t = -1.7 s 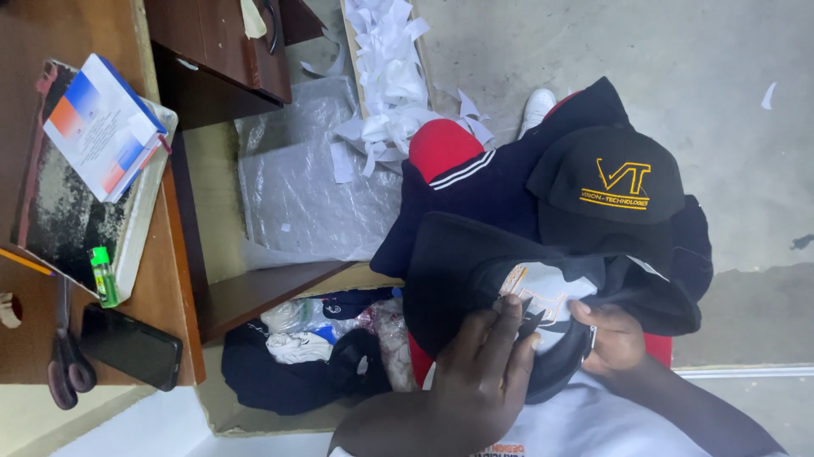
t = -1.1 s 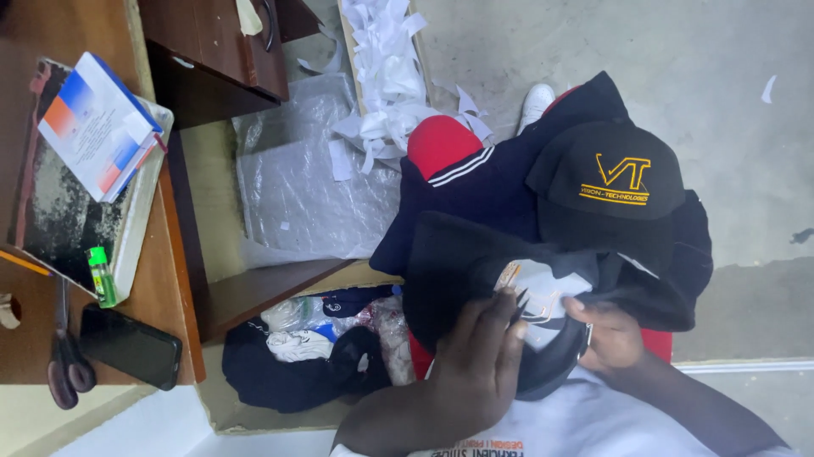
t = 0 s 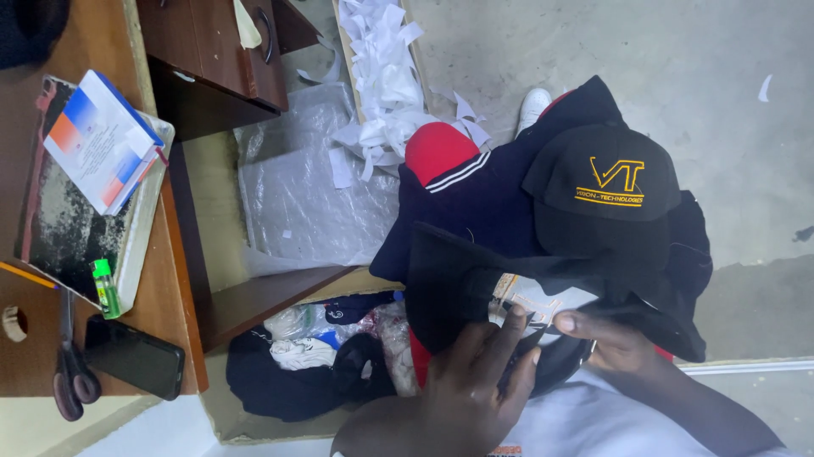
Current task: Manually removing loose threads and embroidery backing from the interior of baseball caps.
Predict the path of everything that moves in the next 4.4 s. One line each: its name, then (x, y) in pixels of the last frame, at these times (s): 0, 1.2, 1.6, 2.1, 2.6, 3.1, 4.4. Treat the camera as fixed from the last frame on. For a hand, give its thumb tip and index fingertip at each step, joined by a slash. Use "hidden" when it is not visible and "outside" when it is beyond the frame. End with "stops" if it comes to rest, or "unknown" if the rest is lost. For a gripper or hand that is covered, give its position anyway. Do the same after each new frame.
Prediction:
right hand: (572, 358)/(565, 323) (571, 356)/(562, 326) (569, 354)/(568, 319) (577, 347)/(562, 321) (576, 318)/(552, 324) (583, 316)/(556, 316) (586, 315)/(562, 323)

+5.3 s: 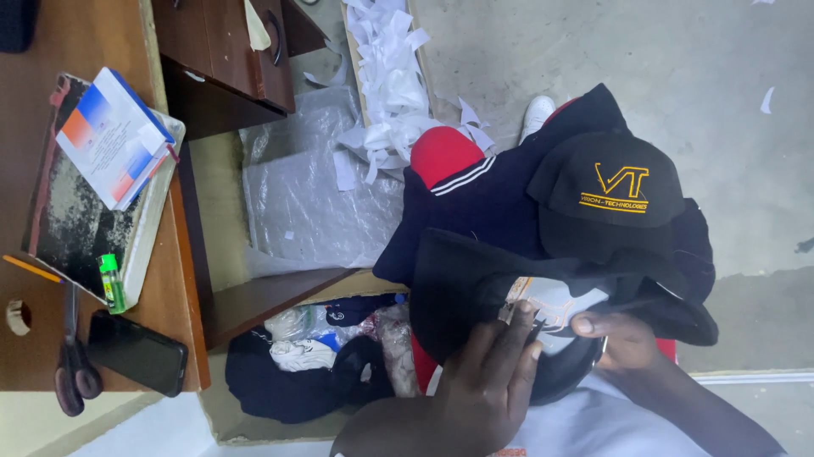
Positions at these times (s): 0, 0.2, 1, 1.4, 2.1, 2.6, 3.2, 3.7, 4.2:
black cap turned inside out: (547, 311) (546, 308) (548, 311) (549, 317) (547, 309) (551, 308) (548, 298) (529, 328) (537, 328)
small dark thread snips: (532, 334) (525, 324) (536, 340) (538, 340) (535, 338) (539, 324) (534, 314) (518, 351) (514, 358)
left hand: (535, 354)/(524, 305) (527, 347)/(521, 304) (539, 357)/(528, 309) (538, 360)/(528, 311) (540, 352)/(530, 309) (542, 345)/(528, 306) (535, 336)/(531, 302) (506, 356)/(524, 326) (511, 366)/(513, 335)
right hand: (587, 325)/(565, 325) (587, 324)/(578, 336) (591, 323)/(552, 302) (594, 329)/(555, 313) (592, 317)/(563, 316) (593, 322)/(554, 290) (583, 299)/(579, 308) (560, 307)/(546, 313) (575, 306)/(548, 314)

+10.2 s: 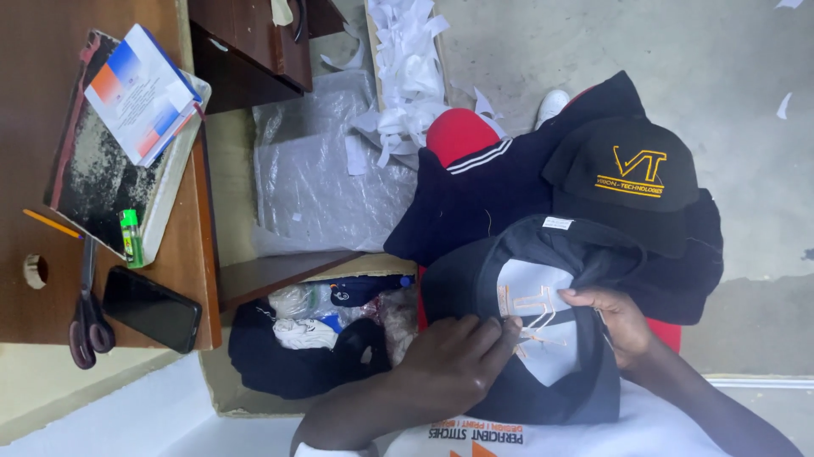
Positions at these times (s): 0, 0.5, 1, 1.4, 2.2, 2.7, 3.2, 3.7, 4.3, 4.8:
left hand: (496, 352)/(518, 316) (505, 350)/(518, 318) (498, 354)/(517, 316) (502, 346)/(515, 311) (516, 358)/(521, 321) (517, 359)/(526, 320) (511, 357)/(522, 321) (507, 360)/(522, 321) (506, 350)/(520, 321) (501, 353)/(519, 326)
right hand: (575, 295)/(556, 308) (577, 301)/(556, 313) (577, 296)/(549, 309) (575, 296)/(555, 309) (579, 304)/(560, 316) (580, 306)/(561, 316) (582, 308)/(566, 316) (584, 310)/(573, 314) (582, 310)/(579, 320) (581, 311)/(573, 321)

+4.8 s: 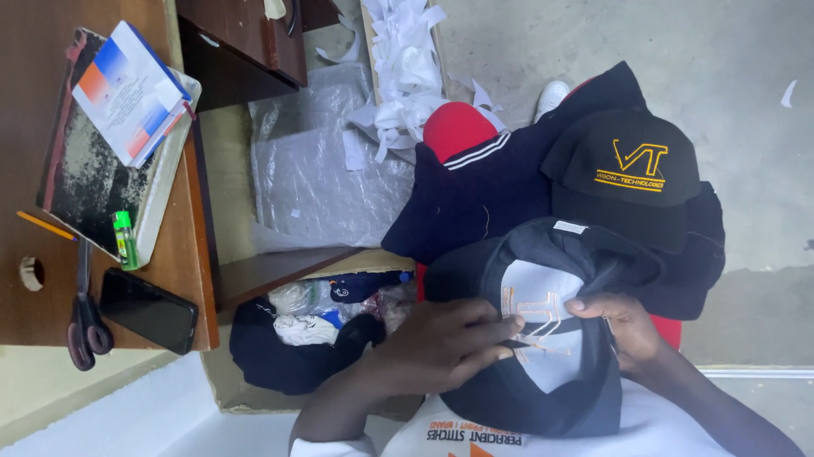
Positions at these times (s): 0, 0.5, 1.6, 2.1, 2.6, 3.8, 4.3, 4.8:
left hand: (500, 353)/(518, 325) (504, 357)/(520, 325) (505, 357)/(521, 324) (508, 361)/(524, 326) (514, 363)/(525, 324) (508, 359)/(523, 327) stops
right hand: (584, 307)/(576, 317) (585, 309)/(584, 320) (584, 312)/(578, 321) (583, 311)/(585, 320) (575, 318)/(558, 317) (574, 320)/(559, 318) (576, 324)/(564, 323) (574, 327)/(558, 322)

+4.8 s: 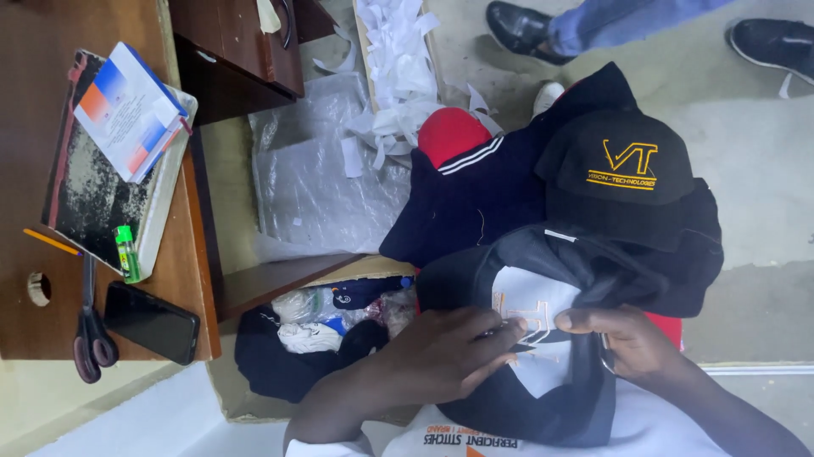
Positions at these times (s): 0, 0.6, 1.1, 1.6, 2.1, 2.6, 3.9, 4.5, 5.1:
right hand: (578, 327)/(561, 323) (578, 348)/(560, 326) (580, 349)/(561, 329) (584, 343)/(561, 331) (595, 348)/(564, 328) (574, 341)/(564, 341) (584, 355)/(564, 335) (577, 352)/(558, 334) (581, 357)/(562, 331)

